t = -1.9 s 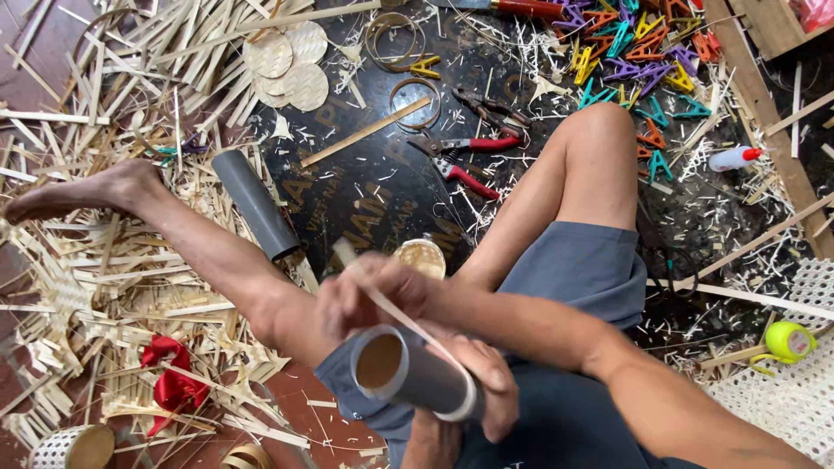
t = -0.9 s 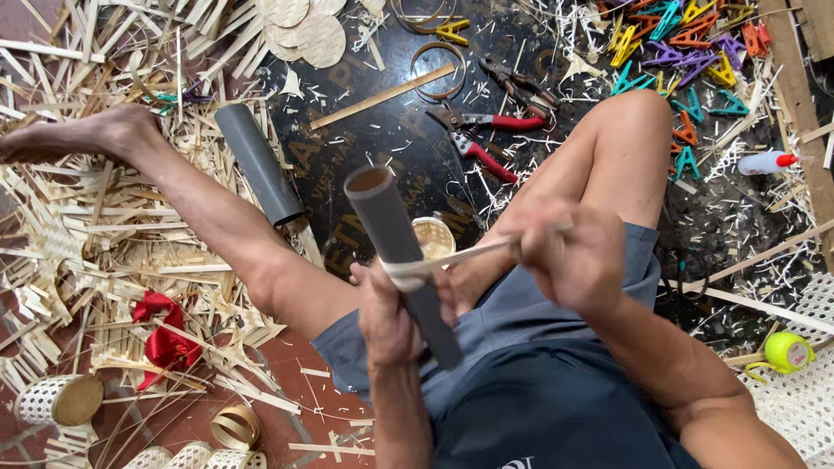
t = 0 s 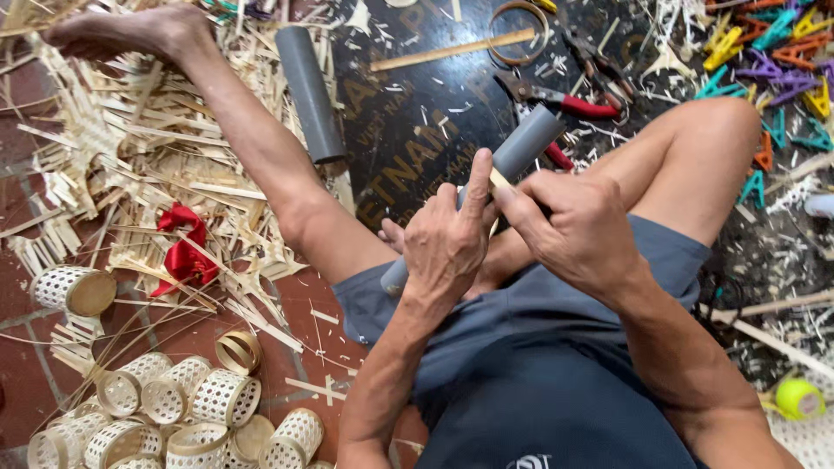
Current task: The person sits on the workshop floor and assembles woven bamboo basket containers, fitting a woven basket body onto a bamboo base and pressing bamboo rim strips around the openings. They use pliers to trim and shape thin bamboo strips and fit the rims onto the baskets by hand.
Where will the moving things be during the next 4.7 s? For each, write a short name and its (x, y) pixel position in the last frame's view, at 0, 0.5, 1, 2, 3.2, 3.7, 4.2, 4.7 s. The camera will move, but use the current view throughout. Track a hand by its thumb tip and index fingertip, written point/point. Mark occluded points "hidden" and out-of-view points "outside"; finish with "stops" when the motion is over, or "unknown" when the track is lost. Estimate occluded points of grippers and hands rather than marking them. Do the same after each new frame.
narrow grey plastic pipe: (480, 193) (511, 251) (476, 270) (320, 309) (331, 321) stops
thin bamboo rim strip: (498, 180) (509, 247) (474, 266) (414, 192) (435, 291) (429, 300) (450, 333) (471, 210)
dark-handled pliers: (597, 63) (597, 63) (597, 63) (597, 63) (597, 63) (593, 65) (589, 68) (518, 269)
left hand: (493, 206)/(480, 152) (480, 260)/(522, 260) (457, 257)/(491, 269) (318, 311)/(304, 310) (411, 284)/(402, 275) (387, 308)/(383, 284) (434, 354)/(440, 340) (434, 255)/(431, 226)
right hand: (508, 210)/(521, 215) (533, 260)/(517, 194) (468, 259)/(464, 205) (454, 158)/(436, 173) (441, 299)/(431, 257) (534, 68)/(559, 20) (586, 105)/(583, 95) (542, 301)/(512, 265)

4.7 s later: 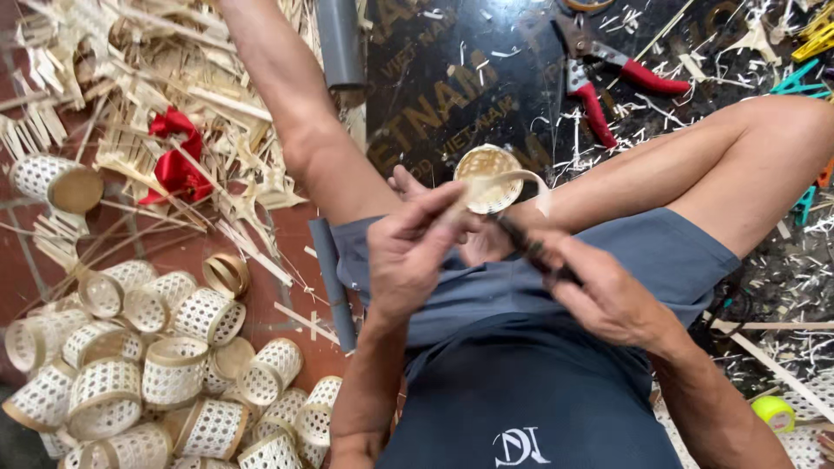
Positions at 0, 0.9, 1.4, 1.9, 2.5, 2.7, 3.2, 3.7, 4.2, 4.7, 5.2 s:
thin bamboo rim strip: (502, 179) (508, 163) (507, 163) (512, 180) (510, 187) (488, 235) (468, 192) (462, 174) (466, 193) (412, 170) (447, 252)
dark-handled pliers: (534, 249) (535, 228) (542, 231) (538, 239) (528, 245) (538, 247) (577, 228) (528, 221) (522, 229) hidden hidden
left hand: (451, 221)/(454, 189) (483, 216)/(487, 194) (491, 222)/(491, 202) (486, 230)/(483, 215) (482, 236)/(481, 223) (440, 224)/(459, 210) (454, 213)/(472, 207) (469, 214)/(477, 186) (462, 220)/(472, 197) (370, 197)/(375, 176) (395, 219)/(402, 204)
right hand: (554, 288)/(531, 245) (533, 258)/(557, 246) (540, 259)/(561, 248) (535, 272)/(536, 255) (534, 276)/(553, 278) (541, 277)/(569, 275) (586, 264)/(568, 241) (530, 253)/(541, 235) (524, 257)/(529, 242) (486, 227)/(477, 174) (423, 268)/(391, 166)

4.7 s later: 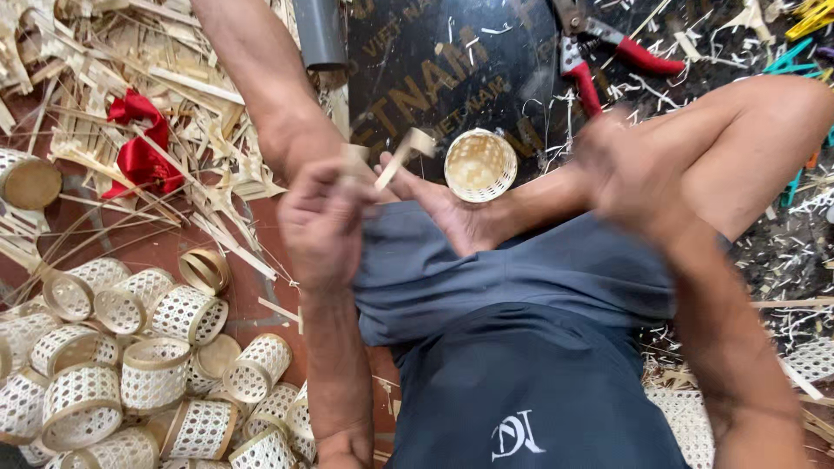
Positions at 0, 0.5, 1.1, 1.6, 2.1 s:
thin bamboo rim strip: (399, 156) (436, 240) (510, 275) (510, 266) (602, 199)
left hand: (355, 186)/(360, 163) (381, 207)/(388, 191) (474, 334)/(485, 331) (418, 232)/(428, 215) (507, 206)/(487, 187)
right hand: (478, 216)/(468, 160) (414, 260)/(377, 153) (529, 217)/(520, 229) (577, 260)/(569, 264) (686, 202)/(665, 211)

